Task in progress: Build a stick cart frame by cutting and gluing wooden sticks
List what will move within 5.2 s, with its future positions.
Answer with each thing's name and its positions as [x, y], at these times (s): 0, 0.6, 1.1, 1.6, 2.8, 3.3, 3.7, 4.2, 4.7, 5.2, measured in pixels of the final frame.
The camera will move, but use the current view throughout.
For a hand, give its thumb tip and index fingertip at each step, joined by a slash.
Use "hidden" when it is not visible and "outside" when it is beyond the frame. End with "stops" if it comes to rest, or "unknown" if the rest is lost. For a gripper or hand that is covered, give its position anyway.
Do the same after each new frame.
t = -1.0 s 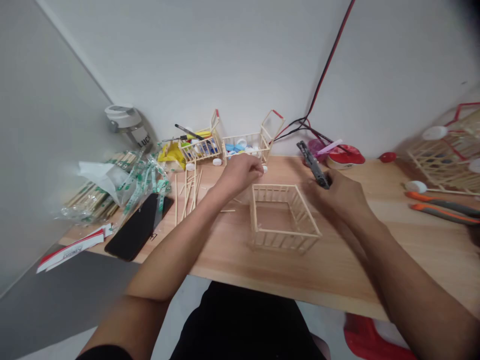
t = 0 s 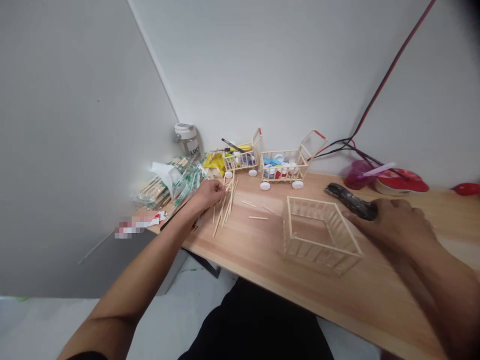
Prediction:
black cutting pliers: [351, 202] [353, 203] [353, 218] stops
pair of wooden sticks: hidden [230, 196] [244, 199] [246, 214] [250, 230] [274, 245] [272, 230] [258, 216] [261, 213] [269, 224]
left hand: [225, 196]/[224, 195] [237, 196]/[227, 200] [252, 213]/[243, 218] [257, 229]/[253, 225] [263, 249]/[261, 238] [254, 235]/[260, 233] [264, 245]/[263, 248] [256, 240]/[255, 244] [256, 242]/[255, 245] [252, 272]/[263, 270]
right hand: [343, 208]/[371, 210] [346, 208]/[367, 203] [383, 193]/[379, 194] [364, 230]/[348, 233] [290, 276]/[297, 254] [350, 272]/[348, 264] [291, 214]/[290, 213] [253, 228]/[260, 241] [253, 229]/[260, 243] [246, 236]/[261, 246]

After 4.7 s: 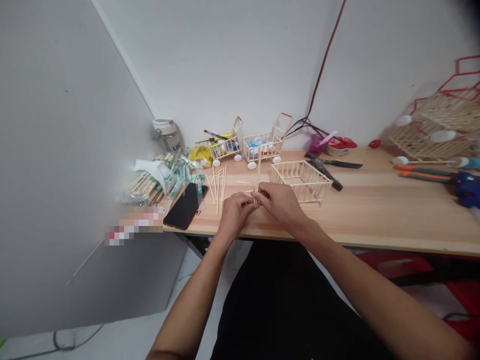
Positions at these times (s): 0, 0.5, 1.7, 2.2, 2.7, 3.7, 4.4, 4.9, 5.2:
black cutting pliers: [324, 172] [324, 172] [324, 172] [324, 172] [330, 166] [341, 156] [330, 139] [336, 139] [306, 167]
unfinished stick cart frame: [301, 182] [301, 182] [301, 182] [301, 182] [301, 182] [310, 166] [308, 152] [304, 154] [304, 154]
pair of wooden sticks: [258, 180] [272, 176] [279, 181] [266, 184] [266, 174] [288, 140] [296, 128] [293, 126] [277, 133]
left hand: [259, 206]/[258, 209] [268, 217]/[274, 215] [276, 218]/[271, 218] [272, 211]/[271, 214] [270, 197]/[269, 201] [294, 157]/[291, 165] [301, 142]/[297, 149] [294, 144]/[292, 151] [278, 148]/[276, 157]
right hand: [255, 195]/[264, 203] [257, 188]/[269, 196] [268, 204]/[275, 218] [347, 144]/[343, 145] unknown

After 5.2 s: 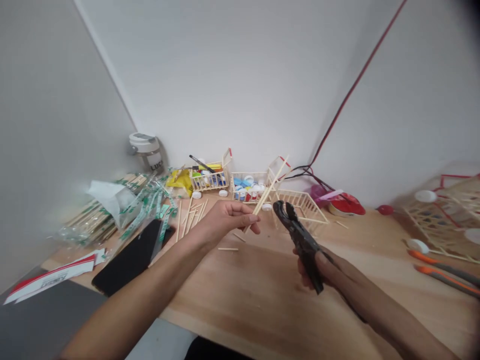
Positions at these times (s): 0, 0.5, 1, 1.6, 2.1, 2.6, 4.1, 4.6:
black cutting pliers: [299, 238] [269, 228] [275, 230] [270, 233] [272, 235] [273, 233] stops
pair of wooden sticks: [266, 195] [250, 207] [253, 216] [250, 219] [254, 218] [256, 217] stops
left hand: [262, 219]/[259, 226] [240, 228]/[241, 232] [244, 238]/[246, 239] [240, 238]/[243, 241] [240, 238]/[242, 244] [235, 238]/[241, 242] [236, 232]/[234, 236] [234, 230]/[233, 235]
right hand: [313, 249]/[298, 259] [280, 236]/[266, 244] [282, 243]/[276, 244] [279, 244]/[271, 246] [279, 244]/[272, 251] [276, 246]/[276, 253] [272, 246]/[278, 254] [273, 247]/[278, 250]

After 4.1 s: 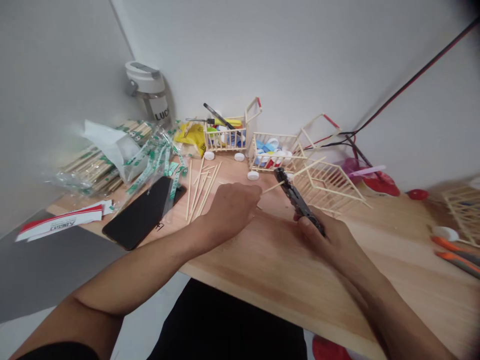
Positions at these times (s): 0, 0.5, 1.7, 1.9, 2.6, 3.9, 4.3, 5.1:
black cutting pliers: [298, 200] [298, 200] [301, 196] [301, 197] [294, 202] [259, 218] [260, 218] [314, 193]
pair of wooden sticks: [285, 180] [284, 181] [289, 175] [291, 175] [279, 180] [240, 202] [230, 213] [280, 233]
left hand: [255, 198]/[250, 203] [253, 196]/[250, 201] [257, 188]/[255, 192] [260, 187]/[258, 189] [252, 194]/[251, 196] [210, 225]/[217, 231] [213, 226]/[220, 231] [296, 240]/[289, 239]
right hand: [297, 217]/[297, 224] [298, 218]/[297, 220] [296, 215]/[303, 226] [298, 214]/[308, 226] [291, 219]/[301, 231] [258, 235]/[276, 247] [262, 231]/[278, 245] [287, 215]/[287, 230]

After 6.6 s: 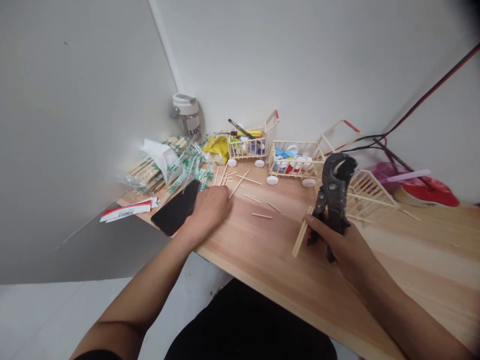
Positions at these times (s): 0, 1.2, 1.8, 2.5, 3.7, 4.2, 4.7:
black cutting pliers: [333, 195] [329, 195] [334, 192] [313, 214] [352, 186] [362, 188] [349, 191]
pair of wooden sticks: [302, 233] [303, 242] [302, 240] [295, 224] [310, 241] [311, 238] [300, 242]
long wooden stick: [236, 187] [297, 206] [311, 216] [301, 215] [323, 219] [326, 216] [317, 221]
left hand: [226, 200]/[224, 206] [303, 231]/[290, 231] [315, 243]/[308, 244] [291, 233]/[294, 237] [311, 268]/[304, 261] [310, 263]/[305, 256] [324, 235]/[316, 240]
right hand: [304, 215]/[307, 232] [303, 215]/[308, 235] [307, 217]/[311, 232] [301, 228]/[304, 233] [316, 209]/[321, 226] [321, 207]/[323, 224] [311, 213]/[316, 229]

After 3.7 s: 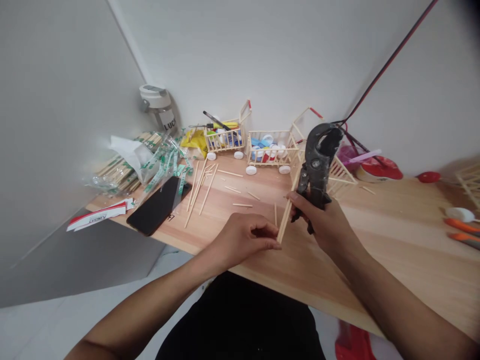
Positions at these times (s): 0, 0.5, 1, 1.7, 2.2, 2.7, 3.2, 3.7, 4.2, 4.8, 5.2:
black cutting pliers: [317, 168] [325, 169] [314, 173] [278, 194] [279, 197] [276, 200] [273, 201] [271, 202] [270, 203] [272, 203] [266, 208]
pair of wooden sticks: [284, 223] [285, 220] [275, 225] [232, 206] [238, 215] [234, 214] [235, 216] [234, 217] [232, 217] stops
long wooden stick: [292, 200] [294, 197] [286, 203] [245, 173] [255, 183] [251, 187] [250, 188] [250, 191] [249, 193] [249, 193] [245, 197]
left hand: [285, 247]/[279, 242] [284, 242]/[281, 237] [294, 215]/[289, 221] [246, 193]/[244, 204] [253, 201]/[252, 209] [250, 202]/[249, 211] [251, 205]/[247, 213] [249, 208]/[246, 214] [248, 207]/[243, 216] [247, 208]/[243, 215] [242, 210]/[238, 219]
right hand: [288, 192]/[293, 208] [292, 191]/[295, 206] [283, 197]/[289, 212] [289, 208]/[274, 209] [290, 210]/[274, 216] [286, 211]/[276, 219] [283, 212]/[281, 226] [280, 214]/[296, 231] [278, 216]/[292, 231] [275, 218]/[291, 232] [268, 219]/[283, 233]

